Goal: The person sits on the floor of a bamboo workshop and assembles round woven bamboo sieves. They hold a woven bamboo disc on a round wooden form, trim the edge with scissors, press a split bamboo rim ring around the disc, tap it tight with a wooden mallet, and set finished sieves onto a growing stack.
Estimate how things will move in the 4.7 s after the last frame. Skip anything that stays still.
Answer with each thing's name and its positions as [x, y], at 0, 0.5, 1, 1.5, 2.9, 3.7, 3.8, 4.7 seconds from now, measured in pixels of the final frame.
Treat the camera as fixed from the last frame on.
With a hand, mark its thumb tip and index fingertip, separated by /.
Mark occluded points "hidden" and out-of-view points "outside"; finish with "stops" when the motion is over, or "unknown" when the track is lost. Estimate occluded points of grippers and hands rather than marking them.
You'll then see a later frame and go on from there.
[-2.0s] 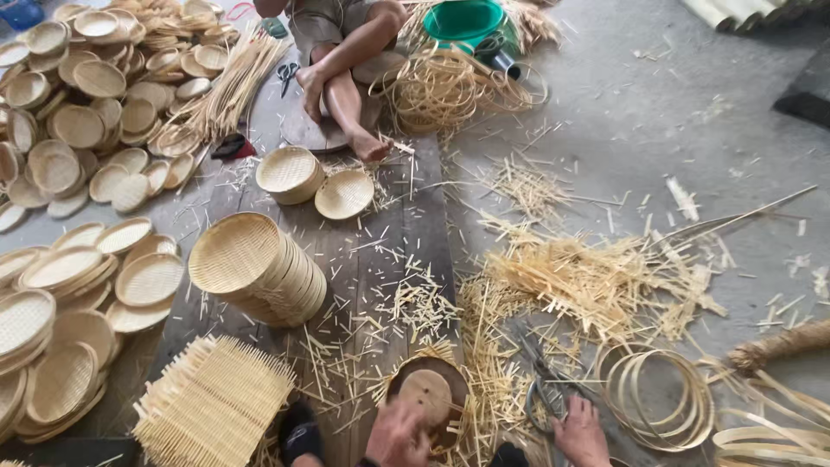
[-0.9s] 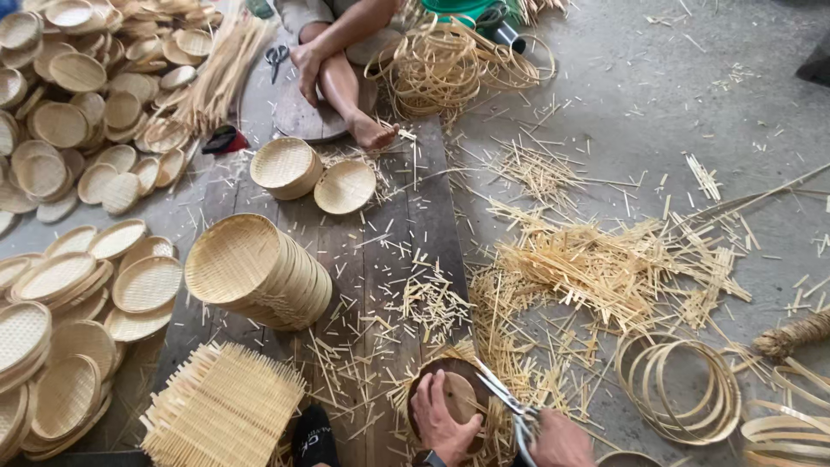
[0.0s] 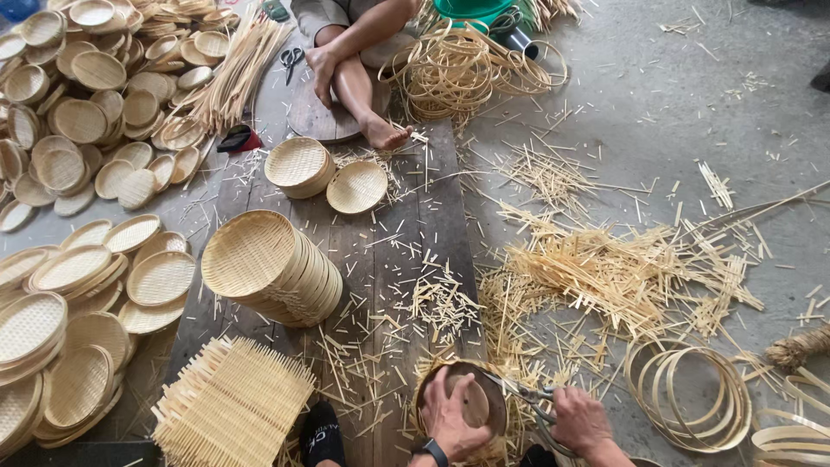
large metal scissors: [529, 397] [523, 390] [514, 392] [513, 393] [514, 385] [507, 378] [519, 387] [518, 394]
left hand: [485, 432]/[467, 379] [479, 434]/[482, 390] [486, 424]/[463, 369] [477, 431]/[467, 373] [471, 442]/[465, 376] [467, 441]/[454, 376] [471, 439]/[449, 377] [469, 450]/[470, 384]
right hand: [562, 411]/[561, 404] [547, 406]/[559, 394] [530, 411]/[544, 380] [533, 411]/[541, 392] [518, 400]/[543, 394] [545, 395]/[549, 386] [547, 392]/[560, 393] [549, 412]/[560, 402]

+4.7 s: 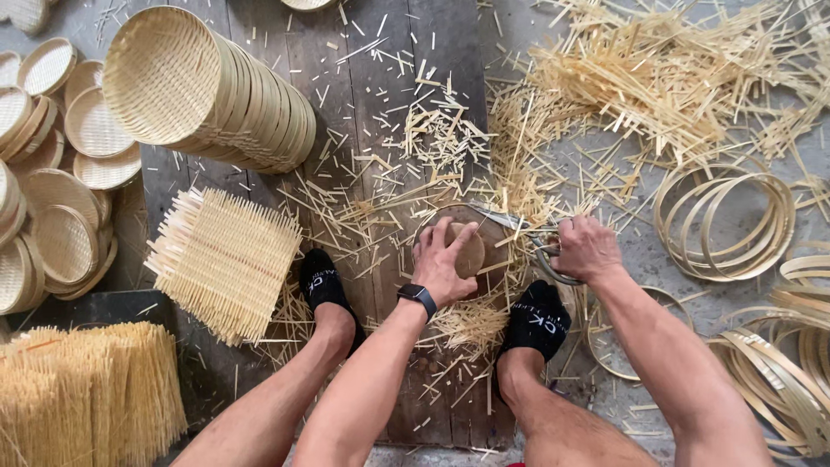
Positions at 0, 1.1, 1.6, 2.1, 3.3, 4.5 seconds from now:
large metal scissors: [525, 232] [584, 205] [595, 212] stops
round dark wooden form: [459, 249] [461, 253] [467, 267] [464, 262] [454, 252] [469, 248]
round woven bamboo sieve: hidden hidden hidden [464, 264] [453, 253] [394, 241]
left hand: [471, 285]/[473, 225] [470, 247]/[456, 203] [478, 216]/[468, 215] [430, 218]/[429, 217] [432, 270]/[429, 268] [335, 215]/[350, 215]
right hand: [556, 246]/[570, 236] [585, 237]/[617, 224] [502, 243]/[503, 244] [501, 255]/[503, 259] [493, 261]/[493, 267] [513, 248]/[498, 249]

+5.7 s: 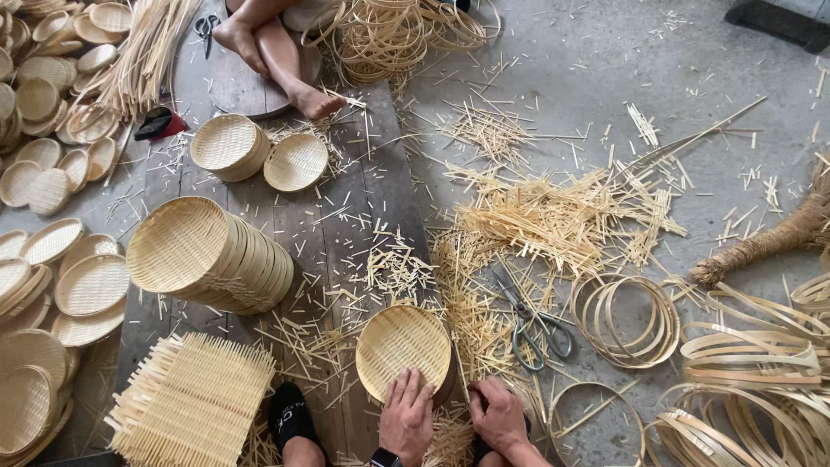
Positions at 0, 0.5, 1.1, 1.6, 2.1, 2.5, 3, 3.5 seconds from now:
round woven bamboo sieve: [403, 353] [378, 304] [171, 235] [178, 241] stops
square woven bamboo mat: [195, 406] [195, 406] [195, 406] [195, 406] [200, 395] [281, 333] [419, 359] [416, 362]
left hand: [432, 404]/[430, 384] [364, 353]/[377, 337] [208, 268]/[215, 261] [214, 268]/[215, 260] [253, 421]/[249, 418] [275, 367]/[279, 369] [390, 385]/[367, 374] [380, 383]/[370, 375]
right hand: [474, 393]/[472, 388] [479, 391]/[477, 387] [492, 390]/[489, 382] [493, 390]/[489, 382] [484, 388]/[484, 385] [483, 373]/[481, 379] [462, 364]/[464, 351] [467, 363]/[474, 357]

